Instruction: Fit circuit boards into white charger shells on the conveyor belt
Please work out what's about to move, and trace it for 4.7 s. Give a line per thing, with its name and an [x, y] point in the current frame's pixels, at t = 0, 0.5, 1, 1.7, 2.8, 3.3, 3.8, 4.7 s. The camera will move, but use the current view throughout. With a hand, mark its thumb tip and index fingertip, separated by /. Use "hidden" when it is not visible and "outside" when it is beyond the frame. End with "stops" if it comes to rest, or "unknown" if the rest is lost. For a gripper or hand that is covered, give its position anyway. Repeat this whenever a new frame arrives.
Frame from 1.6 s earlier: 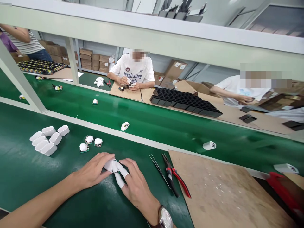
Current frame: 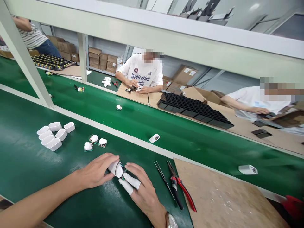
circuit board with white pad: [50, 96] [50, 96] [50, 96] [50, 96] [50, 96] [50, 96] [50, 96] [120, 154]
left hand: [112, 172]/[119, 158] [115, 175]/[121, 160] [115, 176]/[121, 160] [115, 175]/[121, 160] [114, 176]/[120, 159] [113, 178]/[119, 156] [110, 160]/[118, 145] [111, 152]/[118, 151]
right hand: [125, 180]/[123, 174] [124, 180]/[123, 174] [126, 181]/[123, 173] [127, 182]/[124, 174] [121, 178]/[119, 169] [117, 177]/[116, 168] [117, 174]/[118, 165] [116, 176]/[115, 167]

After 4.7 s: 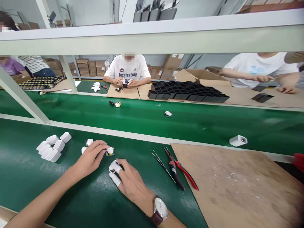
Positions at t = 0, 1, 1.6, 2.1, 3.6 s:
white charger shell: [114, 167] [115, 166] [116, 167] [117, 168] [117, 157]
metal tweezers: [163, 166] [154, 155] [121, 172] [122, 174] [145, 158]
left hand: [103, 152]/[110, 149] [114, 172]/[116, 169] [114, 173]/[114, 161] [115, 174]/[114, 162] [114, 156]/[115, 156]
right hand: [114, 173]/[112, 165] [161, 162]/[156, 158] [135, 186]/[129, 187] [134, 186]/[127, 183] [130, 162]/[124, 159]

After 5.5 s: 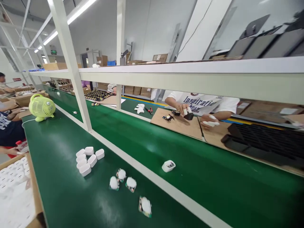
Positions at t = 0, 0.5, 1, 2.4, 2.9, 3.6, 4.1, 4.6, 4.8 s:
circuit board with white pad: [145, 206] [145, 206] [145, 206] [145, 208] [147, 209] [153, 225] outside stops
white charger shell: [85, 170] [85, 170] [85, 170] hidden [133, 221] [137, 222] [140, 227] outside outside

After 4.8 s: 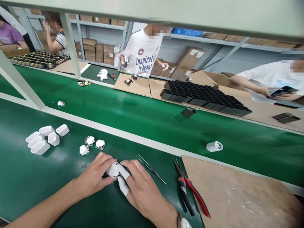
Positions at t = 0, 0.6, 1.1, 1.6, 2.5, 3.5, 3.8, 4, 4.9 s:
circuit board with white pad: [116, 169] [112, 175] [113, 173] [111, 174] hidden hidden hidden hidden hidden
white charger shell: [112, 170] [108, 179] [103, 180] [102, 188] [116, 117] [185, 155] stops
white charger shell: [62, 130] [62, 130] [62, 130] [62, 130] [62, 130] [63, 130] [76, 132] [107, 160] [106, 166]
circuit board with white pad: [61, 104] [61, 104] [61, 104] [61, 104] hidden [122, 163] [121, 162] [123, 165] [118, 172]
left hand: [114, 173]/[119, 162] [111, 177]/[117, 172] [109, 181]/[118, 176] [111, 184]/[115, 168] [106, 117]/[105, 112] [63, 131]/[61, 130] [79, 137]/[76, 140] [105, 162]/[103, 167] [106, 180]/[113, 156]
right hand: [129, 180]/[123, 181] [117, 180]/[110, 170] [119, 181]/[108, 176] [125, 166]/[120, 155] [132, 170]/[124, 166] [120, 161]/[119, 156] [119, 161]/[117, 156] [122, 161]/[122, 154] [128, 170]/[120, 155]

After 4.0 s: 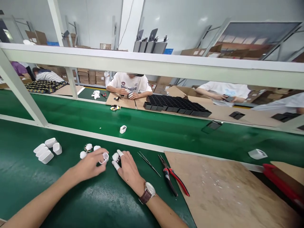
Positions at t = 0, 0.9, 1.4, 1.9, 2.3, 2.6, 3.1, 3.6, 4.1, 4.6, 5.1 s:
white charger shell: [104, 158] [104, 166] [107, 166] [107, 167] [110, 169] [110, 169] [108, 165] [105, 162] [105, 163] [106, 164] [109, 168]
circuit board with white pad: [116, 157] [112, 156] [106, 161] [104, 162] [105, 160] [108, 164] [103, 155] [92, 149] [94, 149] [98, 150] [101, 154]
left hand: [103, 160]/[102, 164] [104, 178]/[109, 156] [107, 172]/[109, 153] [108, 172]/[110, 155] [109, 175]/[111, 158] [111, 176]/[112, 157] [107, 171]/[109, 151] [105, 168]/[104, 149] [105, 168]/[107, 150] [106, 168]/[108, 151] [109, 174]/[111, 157]
right hand: [117, 161]/[117, 156] [122, 167]/[115, 155] [119, 168]/[111, 158] [120, 170]/[111, 165] [115, 172]/[108, 165] [117, 170]/[111, 168] [119, 165]/[116, 161] [119, 168]/[112, 163] [118, 168]/[112, 164] [117, 167]/[111, 163] [116, 171]/[110, 170]

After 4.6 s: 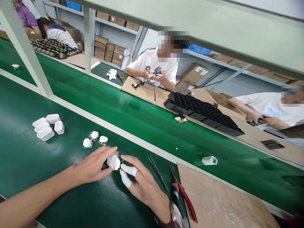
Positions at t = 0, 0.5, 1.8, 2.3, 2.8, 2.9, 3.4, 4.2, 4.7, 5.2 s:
metal tweezers: [158, 173] [158, 173] [158, 173] [149, 165] [127, 167] [126, 167] [125, 168] [151, 166] stops
white charger shell: [112, 161] [115, 163] [118, 175] [120, 192] [123, 186] [123, 185] [121, 180] [159, 189] [143, 126] [143, 126]
circuit board with white pad: [117, 163] [115, 165] [116, 170] [117, 167] [116, 166] [116, 166] [115, 167] hidden hidden hidden
left hand: [111, 165]/[118, 148] [112, 172]/[118, 153] [108, 178]/[120, 150] [113, 171]/[120, 167] [112, 169]/[116, 155] [112, 169]/[116, 155] [112, 168]/[117, 154] [118, 155]/[118, 157] [96, 113]/[97, 108] [64, 131]/[61, 132]
right hand: [125, 171]/[120, 167] [121, 173]/[115, 171] [115, 177]/[112, 167] [156, 173]/[149, 167] [138, 180]/[131, 180] [138, 180]/[131, 180] [135, 172]/[128, 172] [129, 163]/[122, 157] [129, 162]/[122, 157] [105, 145]/[103, 138]

